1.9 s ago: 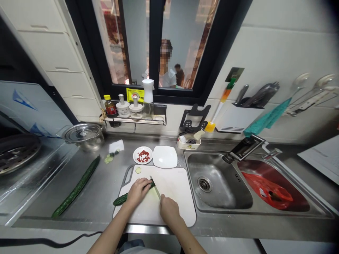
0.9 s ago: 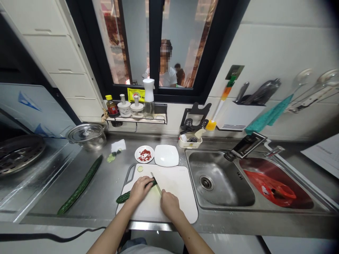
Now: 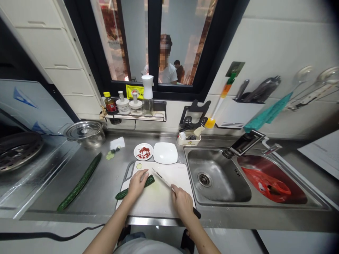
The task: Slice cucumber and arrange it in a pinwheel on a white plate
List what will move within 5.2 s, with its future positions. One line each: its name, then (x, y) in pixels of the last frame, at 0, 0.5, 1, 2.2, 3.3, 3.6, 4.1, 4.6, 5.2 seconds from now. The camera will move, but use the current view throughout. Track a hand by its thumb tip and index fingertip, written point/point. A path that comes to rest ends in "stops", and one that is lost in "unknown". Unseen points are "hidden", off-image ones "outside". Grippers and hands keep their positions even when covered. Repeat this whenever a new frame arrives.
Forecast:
kitchen knife with black handle: (169, 186) (172, 187) (174, 192) (174, 190) (162, 184) (160, 184) (159, 185) (161, 190) (160, 189)
round cucumber slice: hidden (156, 174) (151, 173) (142, 166) stops
left hand: (147, 174)/(149, 170) (155, 176)/(154, 168) (149, 172)/(149, 172) (139, 166)/(140, 166) (150, 179)/(151, 176) stops
right hand: (174, 192)/(172, 188) (175, 194)/(173, 181) (179, 199)/(176, 188) (178, 195)/(176, 189) (164, 187)/(164, 188) (164, 188)/(163, 189) (164, 191)/(162, 190) (167, 198)/(165, 197) (166, 197)/(164, 196)

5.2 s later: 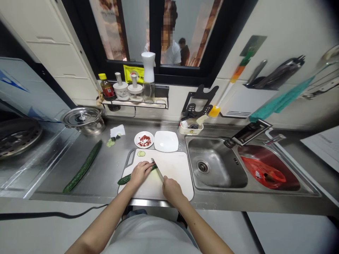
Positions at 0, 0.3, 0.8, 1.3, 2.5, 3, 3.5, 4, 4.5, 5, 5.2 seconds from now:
kitchen knife with black handle: (161, 176) (160, 175) (161, 177) (160, 176) (159, 175) (159, 174) (158, 172) (156, 169) (160, 178) (158, 171) (157, 169)
right hand: (167, 182)/(164, 182) (166, 181)/(163, 180) (167, 183)/(164, 182) (166, 183)/(163, 182) (165, 181)/(162, 181) (165, 181)/(162, 180) (163, 180)/(160, 178) (162, 176)/(159, 174) (167, 186)/(164, 185) (163, 177)/(160, 176) (162, 174)/(159, 173)

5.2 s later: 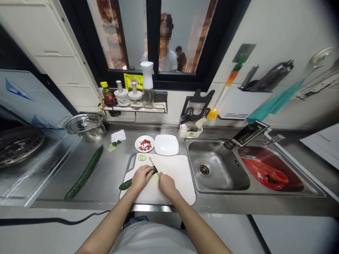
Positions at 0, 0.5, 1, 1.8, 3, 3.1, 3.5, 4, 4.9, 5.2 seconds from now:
kitchen knife with black handle: (158, 173) (160, 177) (165, 186) (174, 182) (177, 180) (177, 180) (176, 180) (167, 178) (162, 179) (161, 178)
round cucumber slice: hidden hidden hidden (160, 177) (146, 158) stops
left hand: (152, 171)/(155, 169) (152, 171)/(155, 168) (152, 170)/(154, 167) (159, 181)/(161, 179) (143, 158)/(143, 159) (143, 157)/(143, 159) (143, 156)/(142, 157) (153, 175)/(153, 173) (153, 175)/(156, 171) (154, 174)/(156, 171)
right hand: (163, 178)/(160, 177) (166, 183)/(163, 182) (172, 192)/(169, 191) (179, 184)/(175, 177) (183, 185)/(180, 180) (183, 185)/(180, 180) (181, 183)/(178, 180) (170, 181)/(170, 182) (166, 183)/(165, 184) (166, 184)/(164, 184)

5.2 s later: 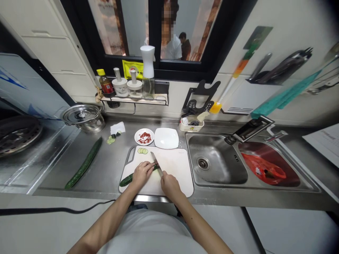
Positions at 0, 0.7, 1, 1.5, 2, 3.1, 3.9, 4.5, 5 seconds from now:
right hand: (165, 177)/(163, 176) (168, 184)/(165, 183) (165, 180)/(163, 179) (166, 181)/(163, 180) (166, 183)/(164, 182) (165, 180)/(163, 179) (165, 178)/(162, 178) (164, 180)/(162, 179) (162, 175)/(160, 174)

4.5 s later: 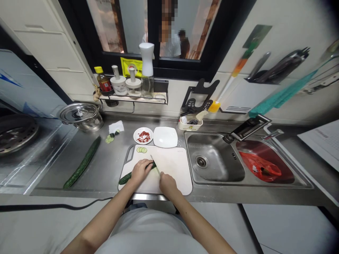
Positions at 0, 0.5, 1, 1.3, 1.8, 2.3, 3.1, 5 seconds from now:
kitchen knife with black handle: (158, 171) (157, 167) (161, 174) (159, 170) (157, 166) (160, 173) (164, 180) (172, 175)
left hand: (152, 164)/(154, 162) (152, 164)/(154, 162) (152, 164)/(154, 162) (152, 164)/(154, 162) (152, 164)/(154, 162) (152, 164)/(154, 161) (151, 163)/(153, 161) (112, 139)/(109, 139)
right hand: (164, 178)/(161, 177) (162, 174)/(159, 172) (165, 182)/(163, 181) (164, 177)/(161, 176) (162, 173)/(159, 171) (165, 182)/(163, 180) (170, 186)/(167, 185) (178, 182)/(175, 173)

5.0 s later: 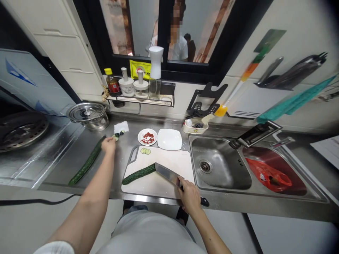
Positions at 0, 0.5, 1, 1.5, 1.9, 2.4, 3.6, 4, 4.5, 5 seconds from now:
kitchen knife with black handle: (175, 179) (177, 178) (173, 171) (164, 171) (162, 172) stops
left hand: (117, 139)/(114, 139) (114, 139)/(112, 138) (147, 161)/(148, 160) (154, 167)/(157, 165) stops
right hand: (181, 186)/(178, 176) (181, 185)/(179, 177) (176, 177)/(174, 177) (168, 176)/(167, 178) (166, 177)/(165, 178) (166, 179)/(165, 179) stops

